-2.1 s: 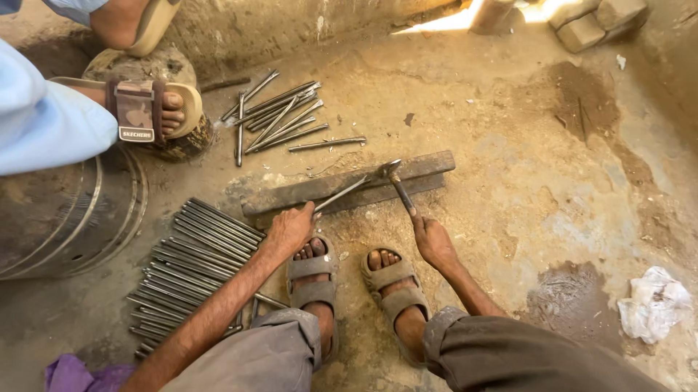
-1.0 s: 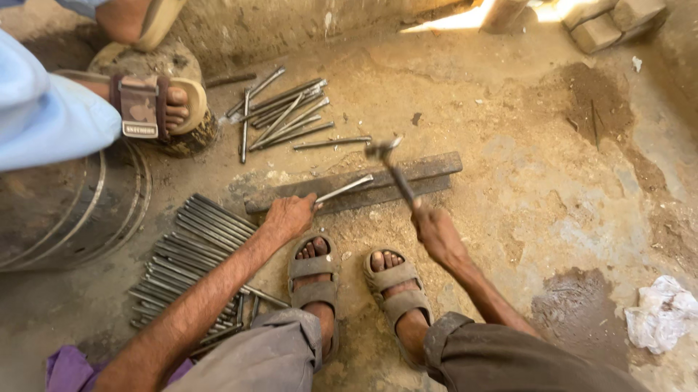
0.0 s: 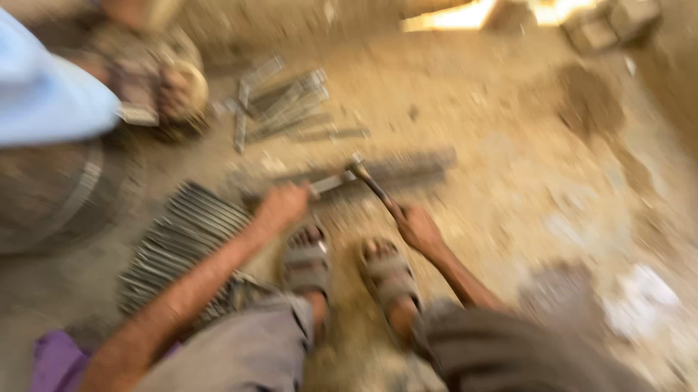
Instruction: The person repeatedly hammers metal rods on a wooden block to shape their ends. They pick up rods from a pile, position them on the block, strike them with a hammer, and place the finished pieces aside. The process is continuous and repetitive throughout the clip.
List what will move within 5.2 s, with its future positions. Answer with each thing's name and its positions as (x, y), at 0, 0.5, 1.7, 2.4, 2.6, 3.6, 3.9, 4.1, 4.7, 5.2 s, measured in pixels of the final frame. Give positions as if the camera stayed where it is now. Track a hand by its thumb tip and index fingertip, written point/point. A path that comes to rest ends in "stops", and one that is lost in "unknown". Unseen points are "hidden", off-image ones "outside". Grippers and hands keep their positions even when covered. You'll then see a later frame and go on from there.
hammer with dark handle: (375, 189) (395, 195) (391, 192) (384, 174) (457, 122) (378, 188) (377, 200) (376, 201) (393, 200) (394, 191)
steel rod: (328, 184) (320, 202) (329, 190) (329, 182) (329, 184) (323, 186) (317, 184) (311, 224) (341, 185) (348, 188)
left hand: (304, 200)/(303, 197) (300, 220)/(296, 215) (308, 211)/(302, 211) (304, 195)/(292, 195) (301, 198)/(292, 198) (292, 197)/(287, 200) (302, 207)/(298, 205) (313, 231)/(305, 228) (328, 207)/(331, 211) (331, 200)/(325, 219)
right hand: (392, 203)/(400, 227) (405, 214)/(409, 238) (404, 215)/(402, 239) (401, 197)/(397, 218) (445, 184)/(424, 197) (392, 206)/(395, 224) (391, 220)/(397, 239) (388, 216)/(397, 237) (402, 225)/(399, 245) (409, 217)/(404, 236)

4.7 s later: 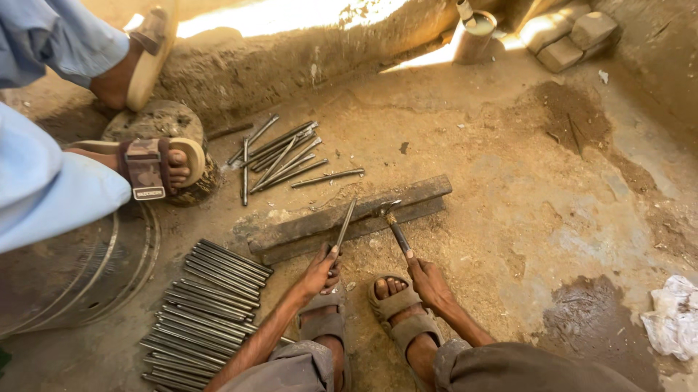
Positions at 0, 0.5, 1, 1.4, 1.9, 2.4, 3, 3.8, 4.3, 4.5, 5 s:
hammer with dark handle: (398, 233) (397, 224) (395, 215) (400, 213) (395, 223) (419, 203) (386, 223) (416, 226) (391, 230) (401, 238) (405, 218)
steel rod: (345, 225) (353, 226) (354, 226) (353, 227) (349, 226) (344, 221) (343, 224) (340, 220) (342, 250) (350, 249) (343, 233)
left hand: (335, 248)/(338, 251) (338, 240)/(335, 260) (338, 242)/(330, 259) (336, 242)/(332, 259) (337, 235)/(326, 251) (321, 249)/(318, 236) (320, 251)/(320, 236) (326, 242)/(329, 266) (333, 263)/(328, 281) (333, 262)/(326, 280) (329, 247)/(322, 265)
right hand: (410, 257)/(410, 277) (415, 248)/(413, 268) (411, 241)/(410, 257) (415, 241)/(417, 260) (411, 243)/(416, 264) (433, 234)/(428, 258) (400, 241)/(406, 260) (430, 245)/(430, 272) (411, 249)/(409, 262) (417, 256)/(420, 274) (418, 240)/(417, 259)

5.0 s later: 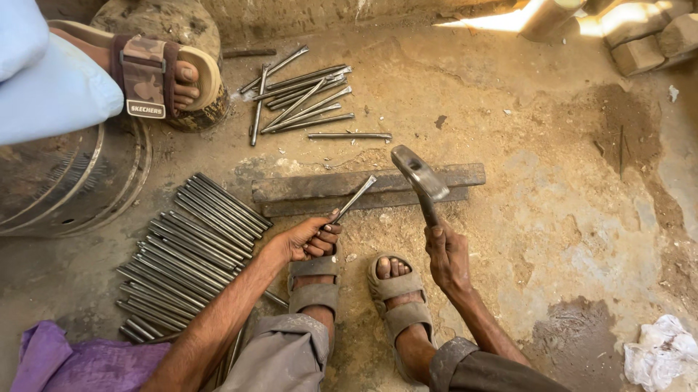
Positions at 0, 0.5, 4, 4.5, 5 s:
hammer with dark handle: (425, 203) (398, 201) (410, 213) (420, 206) (415, 210)
steel rod: (352, 201) (346, 198) (278, 78) stops
right hand: (435, 231)/(426, 247) (415, 226)/(420, 248) (415, 229)/(412, 246) (431, 228)/(429, 255) (427, 232)/(425, 260)

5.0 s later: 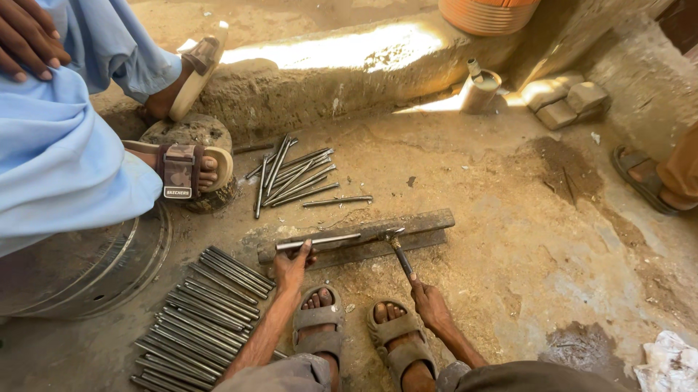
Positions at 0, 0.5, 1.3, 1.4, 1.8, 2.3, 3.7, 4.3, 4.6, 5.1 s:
hammer with dark handle: (401, 257) (402, 260) (405, 262) (410, 258) (445, 244) (417, 253) (521, 200) (412, 247) (417, 228) (411, 216)
steel rod: (318, 242) (337, 239) (344, 240) (361, 242) (357, 264) (358, 246) stops
left hand: (308, 242)/(306, 244) (339, 244)/(332, 238) (339, 260)/(336, 271) (341, 258)/(340, 267) (343, 273)/(337, 266) (339, 261)/(333, 257) (337, 261)/(333, 257) (340, 264)/(330, 249) (334, 264)/(327, 262) (321, 261)/(318, 261)
right hand: (414, 275)/(418, 303) (414, 279)/(415, 308) (418, 282)/(415, 306) (424, 280)/(419, 303) (451, 268)/(444, 290) (432, 274)/(428, 295) (485, 242)/(459, 246) (426, 265)/(424, 285) (434, 257)/(432, 281) (427, 246)/(421, 266)

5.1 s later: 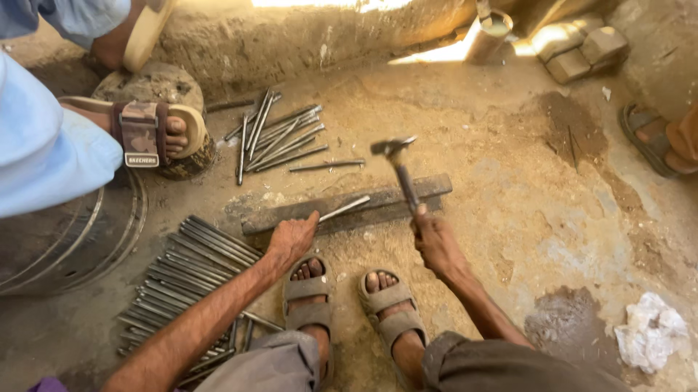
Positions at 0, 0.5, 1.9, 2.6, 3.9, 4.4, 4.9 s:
hammer with dark handle: (405, 182) (402, 206) (433, 209) (390, 208) (386, 215) (390, 201) (380, 199)
right hand: (420, 214)/(413, 235) (416, 227)/(413, 249) (426, 237)/(415, 251) (405, 228)/(413, 250) (401, 240)/(400, 259) (409, 226)/(404, 244) (397, 226)/(400, 249)

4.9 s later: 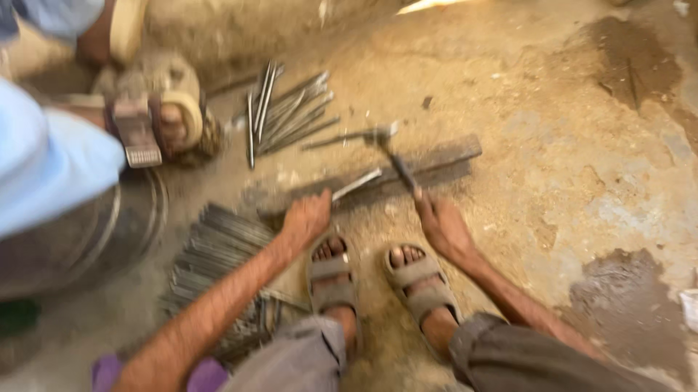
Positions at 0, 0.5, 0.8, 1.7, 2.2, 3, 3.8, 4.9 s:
hammer with dark handle: (399, 167) (423, 167) (406, 179) (416, 192) (409, 180) (404, 192) (405, 189) (399, 194)
steel rod: (353, 186) (355, 186) (356, 185) (354, 194) (353, 191) (354, 191) (340, 247) (352, 194)
left hand: (323, 204)/(322, 204) (326, 203)/(323, 204) (325, 210)/(322, 210) (326, 214)/(322, 215) (326, 209)/(321, 211) (326, 208)/(323, 207) (343, 256)/(342, 252) (337, 222)/(330, 221)
right hand: (419, 196)/(424, 219) (443, 190)/(444, 215) (422, 187)/(427, 209) (434, 213)/(439, 240) (433, 201)/(433, 221) (429, 208)/(434, 227) (420, 209)/(428, 235) (416, 215)/(416, 227)

